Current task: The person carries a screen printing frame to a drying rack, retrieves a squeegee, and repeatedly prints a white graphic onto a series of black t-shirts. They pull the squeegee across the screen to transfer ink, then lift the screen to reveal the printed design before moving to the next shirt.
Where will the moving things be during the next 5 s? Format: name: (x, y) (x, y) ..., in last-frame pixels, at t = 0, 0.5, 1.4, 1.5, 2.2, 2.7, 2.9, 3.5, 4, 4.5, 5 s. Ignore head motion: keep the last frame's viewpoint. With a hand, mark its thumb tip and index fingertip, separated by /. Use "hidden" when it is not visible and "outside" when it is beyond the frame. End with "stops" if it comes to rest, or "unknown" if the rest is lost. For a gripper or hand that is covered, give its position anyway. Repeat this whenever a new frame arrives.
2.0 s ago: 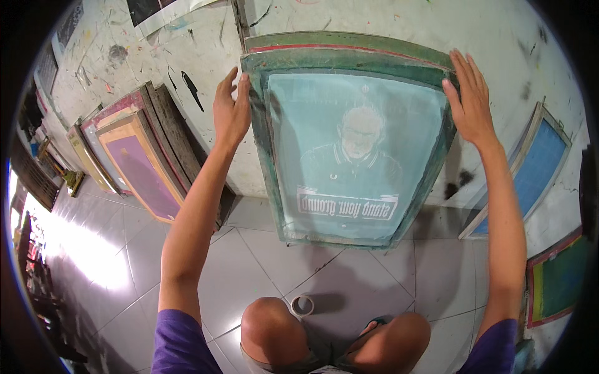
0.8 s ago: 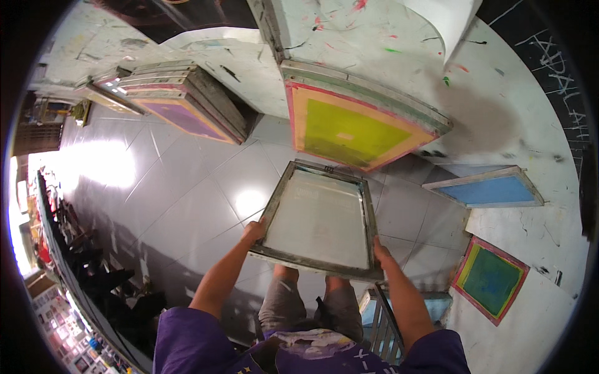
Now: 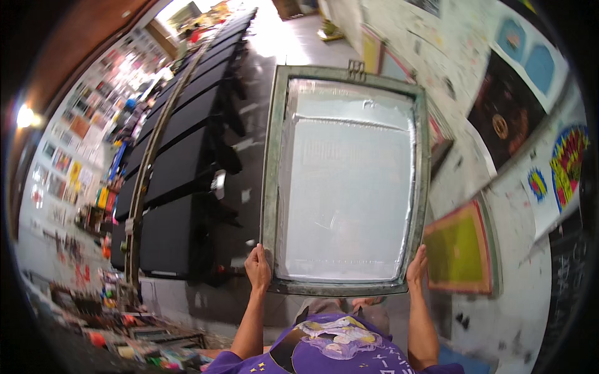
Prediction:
screen printing frame with portrait and lettering: (348, 182) (243, 181) (206, 221) (205, 223) (185, 247) (182, 246) (183, 247) (182, 249) (184, 239) stops
left hand: (259, 244)/(263, 259) (208, 294)/(219, 303) (214, 290)/(228, 291) (214, 290)/(228, 290) (198, 295)/(209, 295) (197, 292)/(209, 294) (198, 292)/(209, 294) (195, 305)/(210, 303) (251, 351)/(255, 340) (267, 366)/(273, 358) (224, 347)/(233, 345)
right hand: (423, 247)/(416, 249) (357, 207)/(345, 211) (236, 163)/(243, 164) (232, 164)/(239, 165) (187, 193)/(198, 193) (187, 191)/(195, 193) (191, 193)/(197, 194) (189, 186)/(189, 189) (261, 178)/(268, 179) (265, 295)/(276, 285) (249, 309)/(260, 306)

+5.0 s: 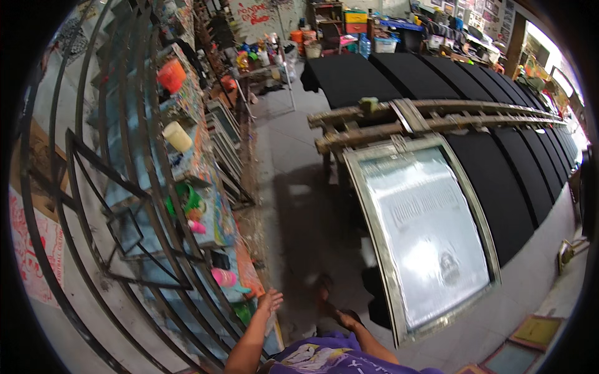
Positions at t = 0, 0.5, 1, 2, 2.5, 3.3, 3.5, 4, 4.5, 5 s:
left hand: (271, 288)/(274, 291) (259, 243)/(262, 249) (252, 150)/(257, 154) (276, 59)/(274, 65) (307, 34)/(305, 38) (305, 27)/(307, 29) (299, 22)/(301, 24) (281, 6)/(282, 7) outside outside
right hand: (333, 311)/(337, 314) (314, 253)/(325, 255) (268, 141)/(275, 144) (298, 58)/(301, 63) (328, 52)/(328, 58) (316, 32)/(317, 36) (318, 30)/(318, 32) (321, 17)/(322, 18) outside outside

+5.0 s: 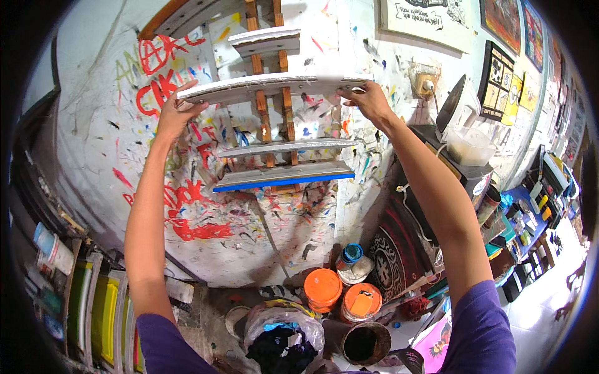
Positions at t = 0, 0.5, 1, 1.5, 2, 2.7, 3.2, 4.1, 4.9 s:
long aluminum squeegee with white ink: (271, 87) (285, 81) (478, 369) hidden hidden hidden hidden hidden hidden
left hand: (206, 103)/(195, 86) (178, 112)/(174, 101) (399, 360)/(399, 343) unknown
right hand: (341, 92)/(343, 84) (371, 102)/(372, 98) outside/(496, 363) unknown

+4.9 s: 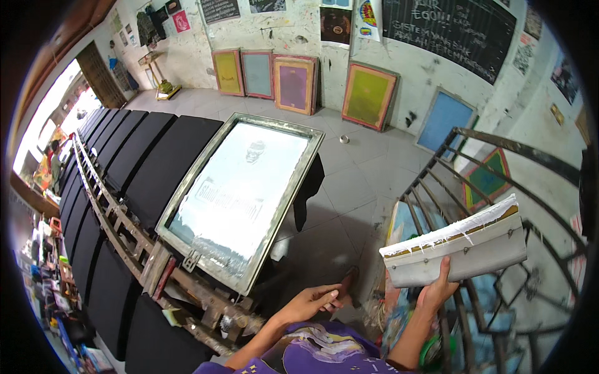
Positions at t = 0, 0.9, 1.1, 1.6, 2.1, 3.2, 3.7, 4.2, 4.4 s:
screen printing frame with portrait and lettering: (243, 190) (243, 190) (243, 190) (243, 190) (243, 190) (243, 190) (243, 190) (244, 198) (248, 205)
long aluminum squeegee with white ink: (456, 246) (415, 75) (408, 63) (384, 38) (358, 29) (292, 41) (250, 57) (213, 73) (196, 94)
left hand: (338, 291)/(341, 284) (363, 103)/(360, 112) (350, 89)/(349, 98) (327, 83)/(327, 92) (301, 84)/(300, 92) (315, 89)/(316, 96) (332, 133)/(337, 148) (327, 155)/(333, 170) (331, 153)/(338, 168)
right hand: (448, 256)/(455, 251) (416, 71)/(418, 82) (408, 59)/(408, 68) (385, 34)/(388, 39) (359, 25)/(361, 29) (296, 37)/(292, 42) (257, 55)/(248, 58) (223, 70)/(214, 76) (208, 91)/(198, 98)

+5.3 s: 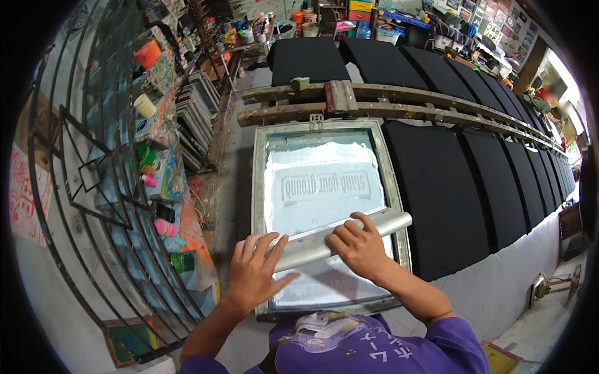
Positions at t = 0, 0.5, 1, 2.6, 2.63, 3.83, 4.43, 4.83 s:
long aluminum squeegee with white ink: (332, 241) (327, 151) (328, 148) (338, 197) (337, 188) (302, 210) (318, 235) (338, 185)
left hand: (288, 271)/(284, 242) (292, 165)/(287, 155) (297, 157)/(293, 146) (303, 170)/(309, 167) (302, 166)/(307, 162) (283, 265)/(274, 238) (348, 293)/(321, 276) (302, 213)/(296, 200)
right hand: (336, 244)/(336, 239) (371, 148)/(371, 143) (365, 152)/(367, 141) (368, 231)/(376, 229) (374, 216)/(380, 215) (322, 168)/(322, 169) (313, 185)/(309, 187) (378, 169)/(374, 161)

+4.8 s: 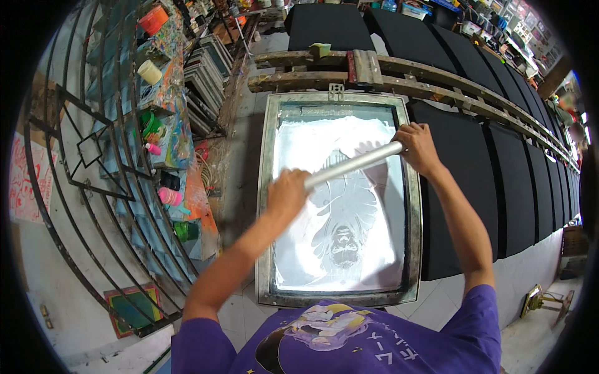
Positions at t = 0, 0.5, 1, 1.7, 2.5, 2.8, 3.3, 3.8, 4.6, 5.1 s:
long aluminum squeegee with white ink: (354, 165) (335, 119) (337, 133) (341, 301) (339, 305) (339, 303) (337, 306) (344, 286) (351, 207) (321, 224)
left hand: (312, 192)/(306, 178) (295, 126)/(295, 112) (302, 137)/(294, 125) (292, 300)/(302, 290) (294, 308)/(299, 298) (291, 307)/(298, 295) (292, 312)/(296, 299) (286, 294)/(297, 281) (327, 271)/(318, 254) (311, 286)/(307, 276)
right hand: (399, 151)/(395, 143) (379, 124)/(380, 114) (380, 140)/(383, 132) (393, 299)/(391, 294) (390, 303)/(388, 297) (390, 299)/(389, 294) (389, 304)/(387, 299) (403, 281)/(400, 278) (301, 270)/(352, 222) (351, 267)/(354, 245)

